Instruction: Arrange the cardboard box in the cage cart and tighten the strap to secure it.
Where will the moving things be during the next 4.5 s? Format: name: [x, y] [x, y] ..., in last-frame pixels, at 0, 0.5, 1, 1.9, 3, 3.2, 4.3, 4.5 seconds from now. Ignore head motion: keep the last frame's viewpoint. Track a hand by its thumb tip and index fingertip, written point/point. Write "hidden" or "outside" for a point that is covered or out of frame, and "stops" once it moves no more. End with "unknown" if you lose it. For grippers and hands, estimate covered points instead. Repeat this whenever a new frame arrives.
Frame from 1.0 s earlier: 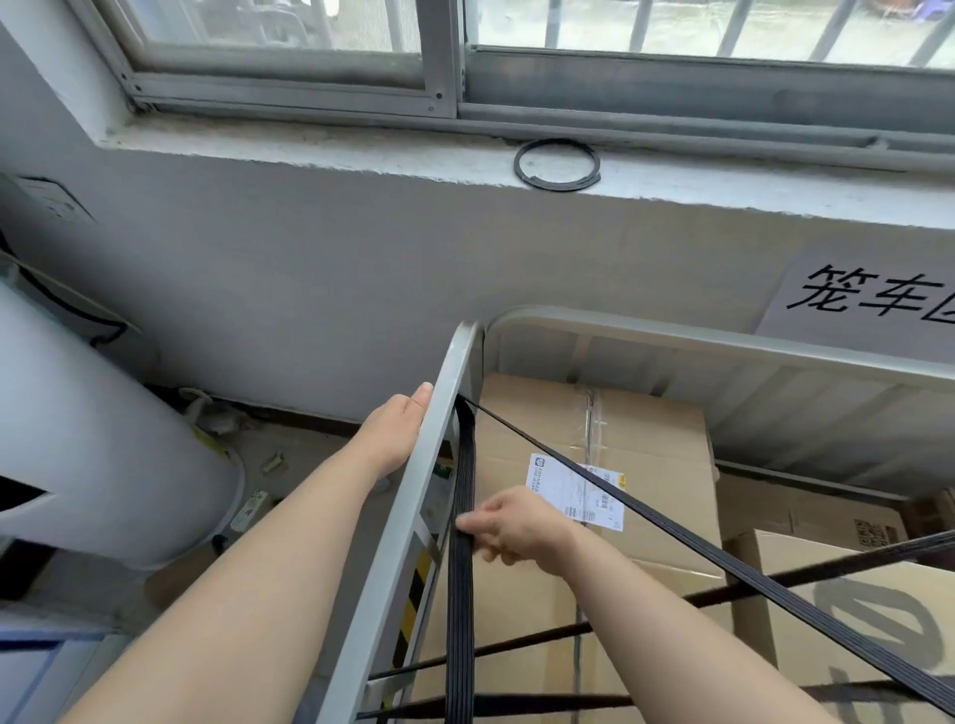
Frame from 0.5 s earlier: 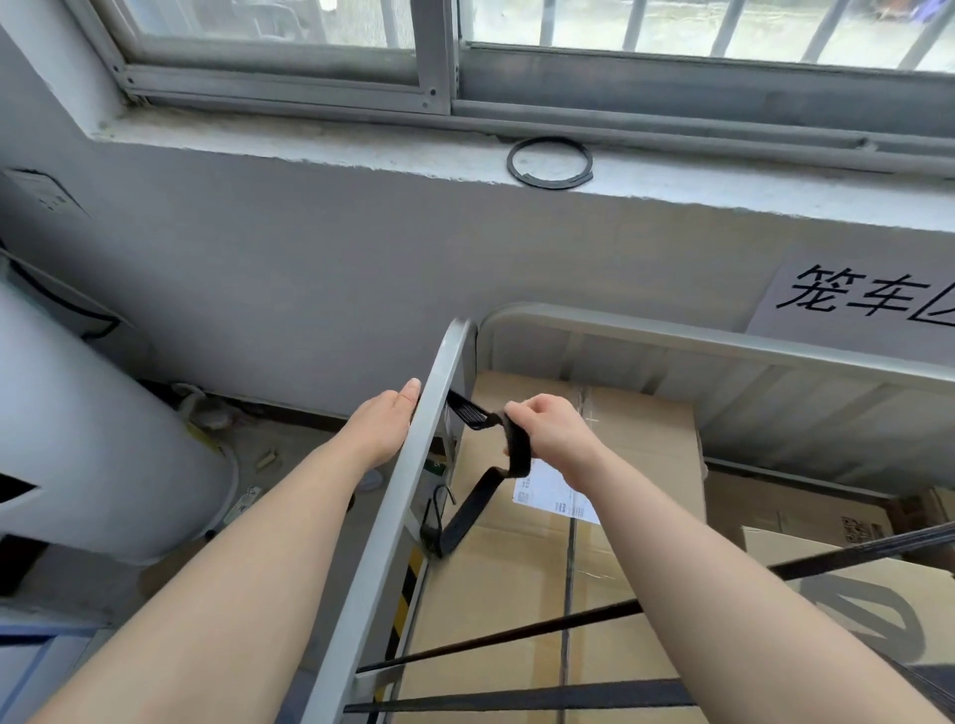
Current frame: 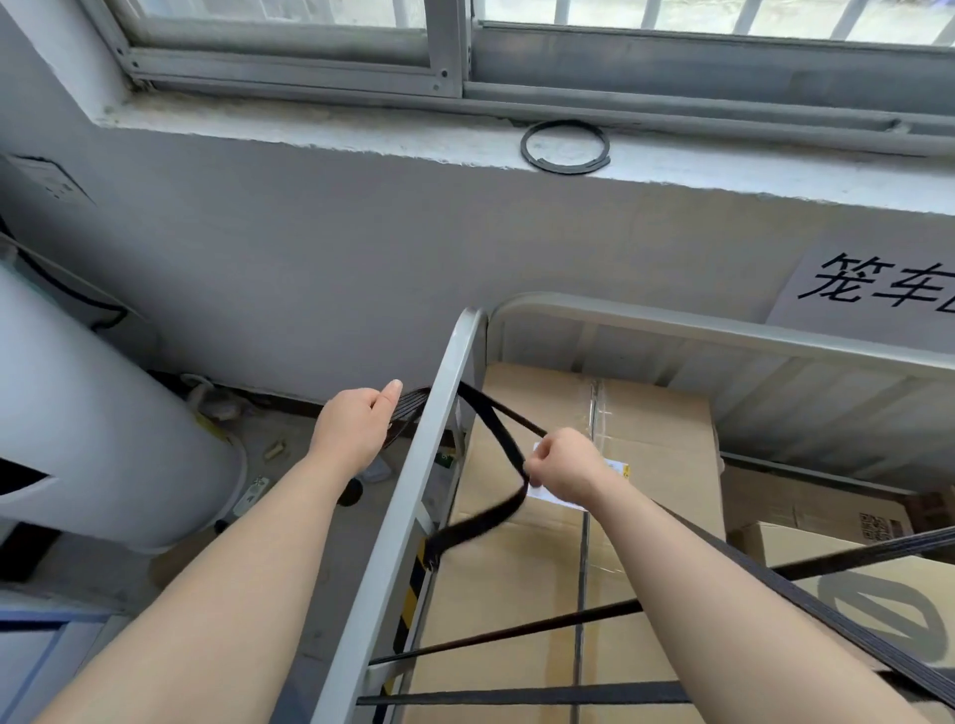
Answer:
black elastic strap with hooks: [477, 403] [393, 411] [377, 415] [396, 448] [644, 549] [856, 704] outside outside
left hand: [393, 378]/[373, 426] [361, 415]/[326, 461] [333, 414]/[297, 456] [371, 460]/[378, 459] [487, 512]/[486, 500] [651, 603]/[625, 528] outside outside
right hand: [538, 468]/[535, 480] [484, 462]/[467, 468] [480, 471]/[461, 465] [466, 428]/[414, 437] [685, 546]/[651, 546] [925, 708]/[860, 693] unknown

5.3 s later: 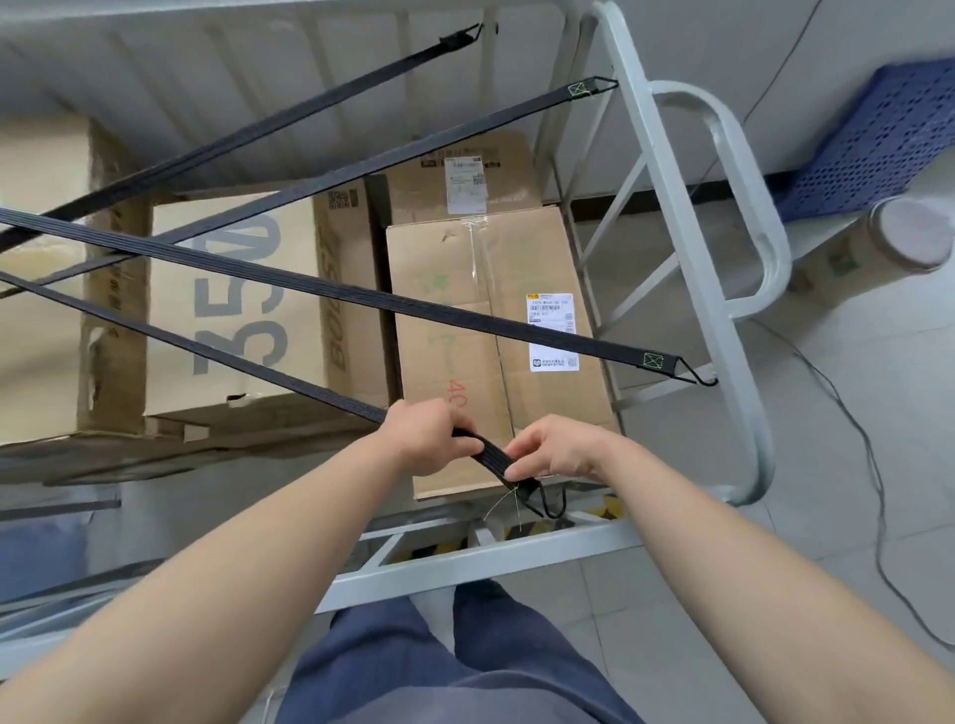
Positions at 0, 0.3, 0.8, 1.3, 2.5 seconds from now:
black elastic strap with hooks: [336, 399] [368, 392] [398, 414] [395, 423] [293, 403]
left hand: [483, 434]/[479, 439] [515, 423]/[509, 432] [530, 444]/[524, 456] [524, 456]/[519, 469] [447, 446]/[427, 451]
right hand: [506, 475]/[493, 469] [543, 466]/[534, 464] [561, 477]/[557, 480] [557, 493]/[555, 491] [538, 496]/[536, 495]

